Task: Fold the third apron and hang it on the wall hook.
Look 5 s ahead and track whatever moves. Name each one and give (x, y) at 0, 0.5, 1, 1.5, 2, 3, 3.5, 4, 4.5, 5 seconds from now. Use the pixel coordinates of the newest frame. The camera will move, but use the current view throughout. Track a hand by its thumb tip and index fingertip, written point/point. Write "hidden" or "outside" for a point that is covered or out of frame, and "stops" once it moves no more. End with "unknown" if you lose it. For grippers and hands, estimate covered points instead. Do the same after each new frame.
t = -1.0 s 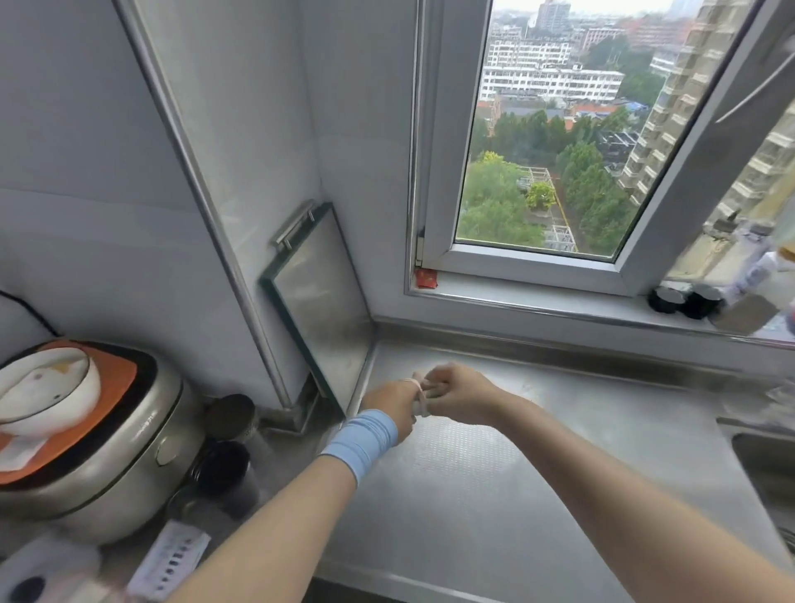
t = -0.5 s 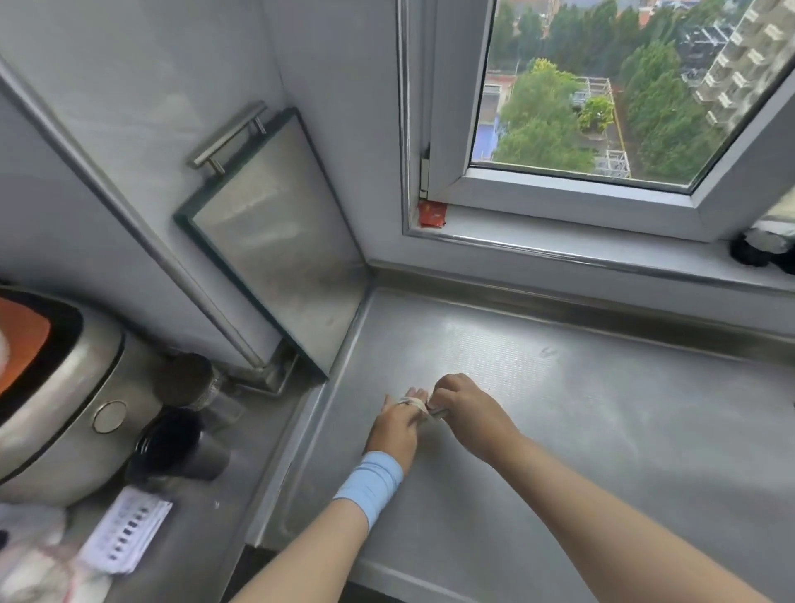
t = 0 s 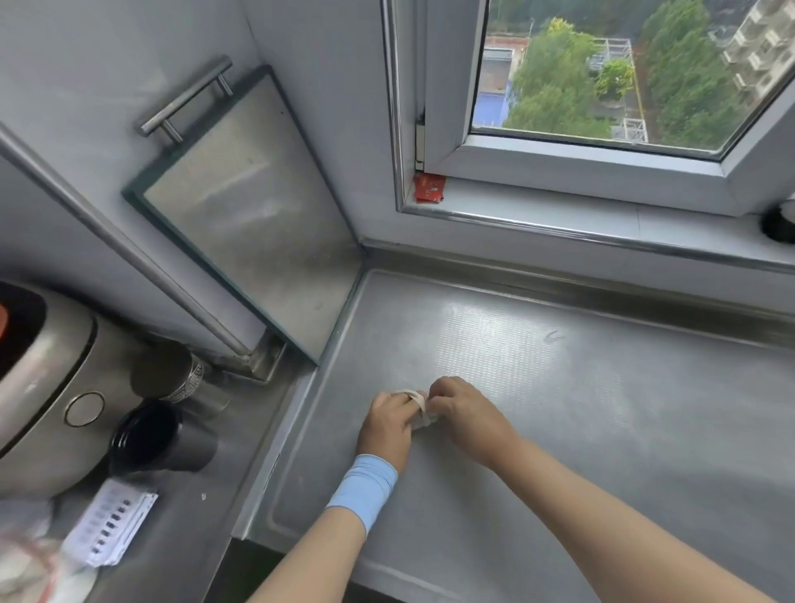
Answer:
folded beige apron: (420, 412) (419, 411) (415, 420) (413, 421) (413, 420) (334, 231) outside hidden hidden hidden
left hand: (407, 418)/(427, 400) (410, 412)/(414, 414) (411, 415)/(412, 415) (408, 399)/(409, 403) (403, 395)/(395, 404) (279, 145)/(297, 169) outside unknown
right hand: (441, 418)/(435, 420) (424, 413)/(423, 415) (405, 400)/(416, 410) (422, 410)/(418, 405) (412, 386)/(414, 391) (294, 114)/(291, 137) outside unknown

